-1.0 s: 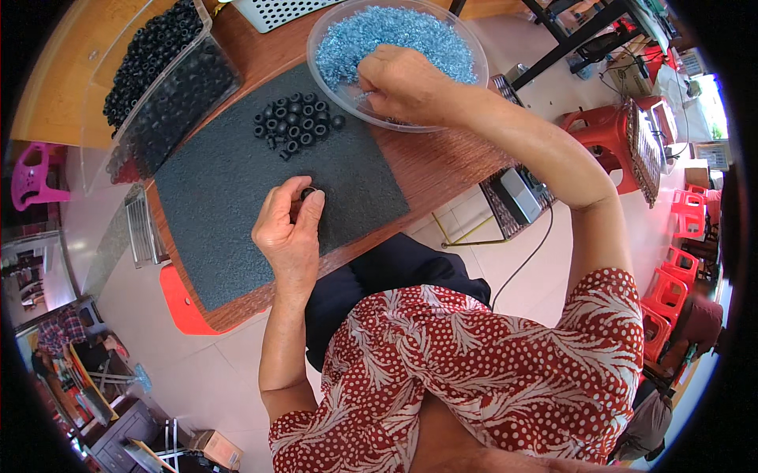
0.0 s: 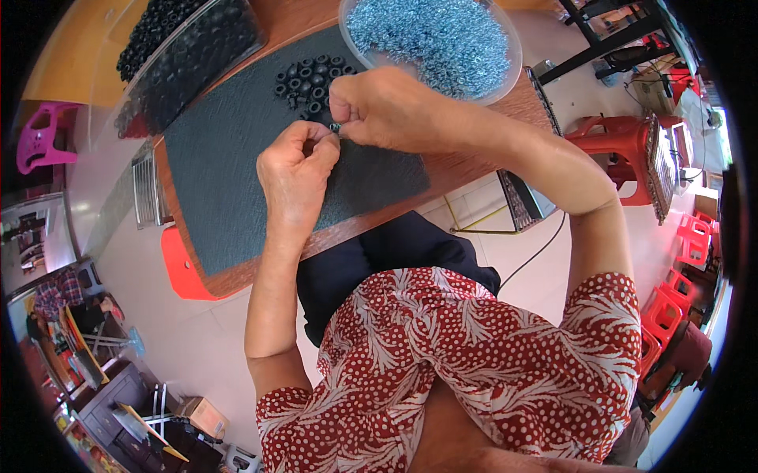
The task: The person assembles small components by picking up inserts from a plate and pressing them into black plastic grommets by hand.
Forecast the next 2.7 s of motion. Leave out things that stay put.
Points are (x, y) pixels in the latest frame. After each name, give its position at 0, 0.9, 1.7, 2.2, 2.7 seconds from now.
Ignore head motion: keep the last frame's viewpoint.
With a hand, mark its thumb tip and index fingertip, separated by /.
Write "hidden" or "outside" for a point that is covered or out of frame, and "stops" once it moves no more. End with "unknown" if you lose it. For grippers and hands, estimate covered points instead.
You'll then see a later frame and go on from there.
black plastic grommet: (330, 129) (284, 165) (292, 174) (299, 155) (301, 162)
small translucent blue insert: (336, 127) (319, 138) (312, 141) (312, 147) (312, 154)
left hand: (329, 138)/(327, 137) (282, 162)/(286, 147) (283, 173)/(291, 157) (285, 153)/(292, 138) (285, 157)/(308, 149)
right hand: (351, 127)/(352, 116) (341, 133)/(328, 129) (330, 143)/(328, 135) (320, 155)/(321, 147) (324, 153)/(325, 150)

